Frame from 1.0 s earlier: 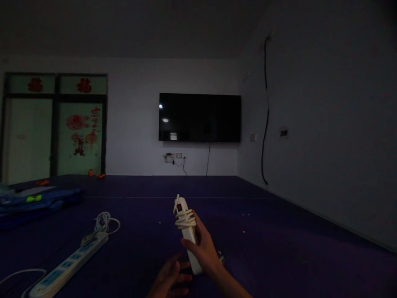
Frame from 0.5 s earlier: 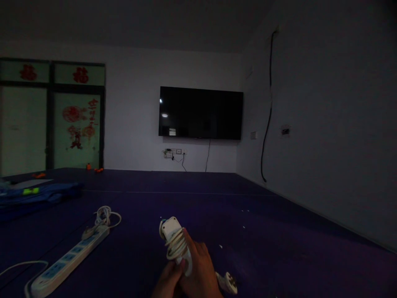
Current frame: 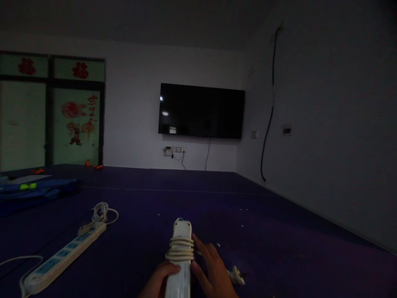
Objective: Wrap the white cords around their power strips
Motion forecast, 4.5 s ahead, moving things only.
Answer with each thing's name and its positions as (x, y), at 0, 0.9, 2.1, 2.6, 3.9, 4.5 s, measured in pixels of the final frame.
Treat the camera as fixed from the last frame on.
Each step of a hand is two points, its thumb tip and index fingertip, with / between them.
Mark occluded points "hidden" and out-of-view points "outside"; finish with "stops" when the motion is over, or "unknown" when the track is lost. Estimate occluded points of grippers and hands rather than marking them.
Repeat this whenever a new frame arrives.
white power strip with cord and red switch: (180, 266) (173, 272) (175, 271) (179, 270) (168, 269) (180, 268)
left hand: (179, 264)/(185, 261) (173, 255)/(183, 271) (172, 247)/(182, 282) (175, 256)/(188, 284) (171, 254)/(187, 263) (182, 275)/(189, 276)
right hand: (193, 268)/(193, 237) (190, 266)/(193, 274) (185, 297)/(182, 265) (185, 268)/(190, 264) (198, 249)/(201, 264) (218, 232)/(219, 246)

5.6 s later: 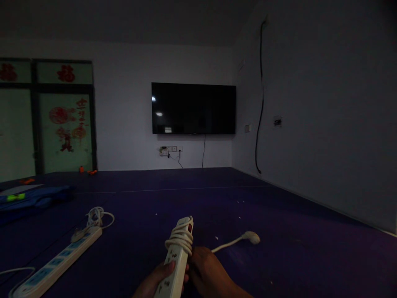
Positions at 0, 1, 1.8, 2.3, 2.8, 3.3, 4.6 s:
white power strip with cord and red switch: (177, 261) (173, 263) (166, 259) (172, 262) (173, 262) (174, 260) (168, 261)
left hand: (174, 261)/(183, 270) (171, 259)/(184, 271) (167, 257)/(179, 252) (169, 262)/(184, 259) (173, 262)/(188, 267) (175, 252)/(180, 264) (168, 253)/(181, 256)
right hand: (193, 269)/(184, 269) (198, 252)/(195, 255) (204, 246)/(193, 236) (198, 259)/(186, 251) (192, 257)/(194, 261) (195, 251)/(196, 253) (198, 259)/(193, 258)

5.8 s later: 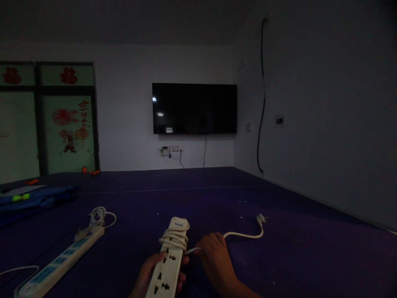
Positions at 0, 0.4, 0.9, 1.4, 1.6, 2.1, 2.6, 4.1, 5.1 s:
white power strip with cord and red switch: (170, 260) (170, 257) (169, 257) (169, 257) (169, 256) (170, 257) (174, 258) (180, 257) (181, 259)
left hand: (168, 253)/(183, 260) (171, 246)/(181, 258) (169, 249)/(183, 263) (169, 249)/(180, 257) (170, 249)/(180, 259) (168, 251)/(182, 256) (175, 257)/(186, 262) (169, 263)/(185, 272) (168, 260)/(186, 263)
right hand: (197, 247)/(196, 252) (205, 239)/(202, 244) (209, 237)/(206, 242) (200, 257)/(188, 252) (190, 264)/(188, 267) (193, 260)/(196, 262) (203, 242)/(202, 244) (201, 256)/(195, 255) (195, 250)/(203, 258)

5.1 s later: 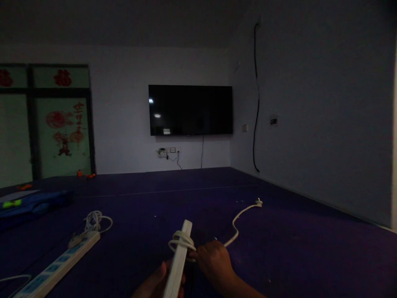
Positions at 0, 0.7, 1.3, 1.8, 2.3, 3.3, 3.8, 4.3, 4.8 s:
white power strip with cord and red switch: (178, 261) (173, 259) (173, 259) (175, 264) (173, 265) (177, 265) (181, 262) (180, 258) (165, 254)
left hand: (165, 262)/(183, 265) (162, 262)/(183, 273) (159, 262)/(184, 275) (166, 263)/(188, 277) (169, 252)/(185, 266) (177, 259)/(185, 269) (181, 287)/(182, 253) (179, 289)/(174, 251) (159, 250)/(170, 248)
right hand: (193, 251)/(201, 259) (192, 250)/(201, 259) (194, 261)/(189, 263) (198, 259)/(195, 264) (197, 256)/(193, 259) (203, 254)/(196, 255) (205, 253)/(197, 253) (204, 249)/(199, 252) (199, 245)/(197, 251)

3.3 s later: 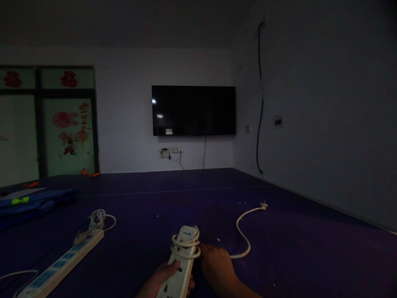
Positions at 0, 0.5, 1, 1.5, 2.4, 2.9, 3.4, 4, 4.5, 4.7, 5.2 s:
white power strip with cord and red switch: (180, 265) (184, 262) (183, 258) (167, 253) (173, 257) (167, 260) (167, 260) (172, 262) (174, 264) (177, 265) (169, 262)
left hand: (179, 259)/(188, 269) (184, 287)/(184, 253) (182, 289)/(177, 251) (161, 250)/(172, 248) (172, 260)/(176, 258) (166, 259)/(178, 251) (164, 259)/(178, 250) (168, 258)/(183, 255) (171, 256)/(187, 259) (172, 259)/(191, 266) (161, 240)/(183, 264)
right hand: (206, 255)/(198, 255) (208, 254)/(200, 254) (206, 250)/(202, 253) (201, 246)/(199, 252) (204, 240)/(201, 248) (204, 245)/(199, 248) (197, 249)/(195, 256) (197, 251)/(195, 257) (199, 252)/(195, 258) (203, 257)/(197, 259) (198, 250)/(195, 257)

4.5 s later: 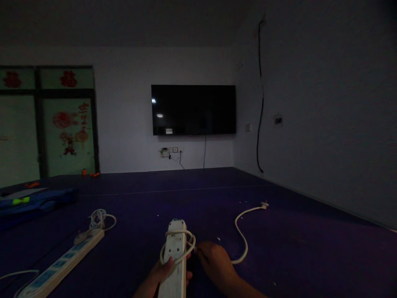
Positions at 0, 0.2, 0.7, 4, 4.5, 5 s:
white power strip with cord and red switch: (174, 263) (178, 264) (169, 262) (175, 259) (179, 265) (163, 256)
left hand: (171, 255)/(188, 259) (172, 259)/(191, 265) (161, 240)/(183, 264) unknown
right hand: (199, 251)/(195, 258) (203, 256)/(198, 259) (198, 250)/(195, 257) (205, 244)/(202, 238) (218, 204)/(220, 216) (241, 198)/(238, 206)

